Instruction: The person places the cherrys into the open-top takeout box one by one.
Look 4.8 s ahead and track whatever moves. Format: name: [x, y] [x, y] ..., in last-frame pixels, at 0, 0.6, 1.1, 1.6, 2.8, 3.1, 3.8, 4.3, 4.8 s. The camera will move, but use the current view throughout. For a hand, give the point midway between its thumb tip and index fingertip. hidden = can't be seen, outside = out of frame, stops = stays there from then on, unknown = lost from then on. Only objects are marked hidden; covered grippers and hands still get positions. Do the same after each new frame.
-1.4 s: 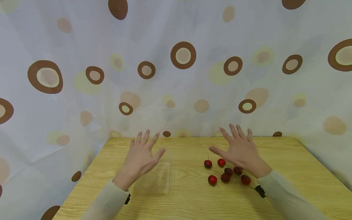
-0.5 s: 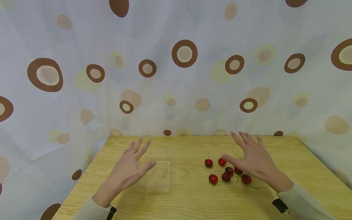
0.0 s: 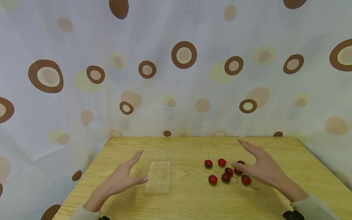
dark red cherry: [240, 164] [240, 164] [240, 164] [240, 164] [240, 164] [241, 165] [240, 165] [239, 165] [233, 160]
left hand: [151, 160] [150, 169] [151, 170] [153, 169] [155, 169] unknown
right hand: [237, 148] [252, 161] [255, 166] [252, 165] [248, 167] [248, 167] [247, 166] [247, 165] [242, 159]

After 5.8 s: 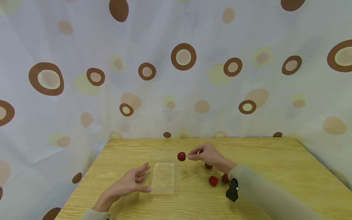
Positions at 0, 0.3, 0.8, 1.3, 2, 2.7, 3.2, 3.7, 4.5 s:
dark red cherry: [181, 156] [172, 159] [162, 164] [158, 165] [158, 171] stops
right hand: [192, 155] [184, 157] [173, 161] [169, 163] [174, 157] [234, 152] [255, 178] [257, 185] [260, 182]

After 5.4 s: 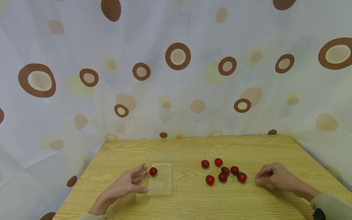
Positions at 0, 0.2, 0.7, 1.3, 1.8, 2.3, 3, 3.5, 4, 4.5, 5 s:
red cherry with dark patch: [242, 177] [241, 174] [216, 164] [183, 158] [161, 166] [154, 173] [160, 178] stops
right hand: [256, 177] [254, 174] [231, 163] [199, 157] [177, 163] [169, 169] [192, 155] [228, 157] [244, 167] [244, 170] [243, 171]

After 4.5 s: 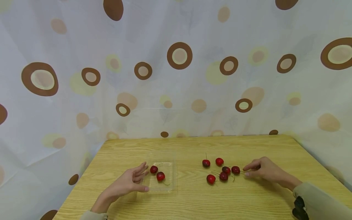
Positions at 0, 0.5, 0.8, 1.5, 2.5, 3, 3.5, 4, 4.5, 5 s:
dark red cherry: [235, 170] [235, 171] [236, 170] [237, 170] [184, 155] [167, 158] [159, 163] [163, 169] [168, 166] [168, 166]
right hand: [245, 170] [244, 170] [244, 171] [247, 167] [196, 152] [179, 155] [171, 160] [171, 159] [194, 148] [227, 151]

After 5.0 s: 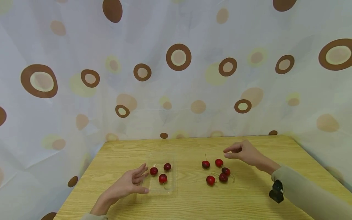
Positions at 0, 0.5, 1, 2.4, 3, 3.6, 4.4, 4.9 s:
red cherry with dark patch: [226, 172] [226, 172] [226, 172] [225, 171] [215, 161] [185, 157] [159, 164] [158, 167]
right hand: [226, 152] [236, 170] [235, 175] [235, 169] [225, 159] [196, 154] [171, 159] [170, 161]

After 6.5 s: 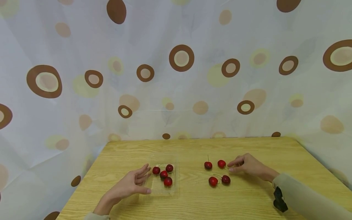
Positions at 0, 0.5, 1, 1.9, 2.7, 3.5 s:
bright red cherry: [222, 164] [222, 164] [221, 164] [203, 153] [173, 159] [158, 170]
right hand: [230, 166] [229, 167] [229, 165] [214, 151] [186, 156] [170, 165]

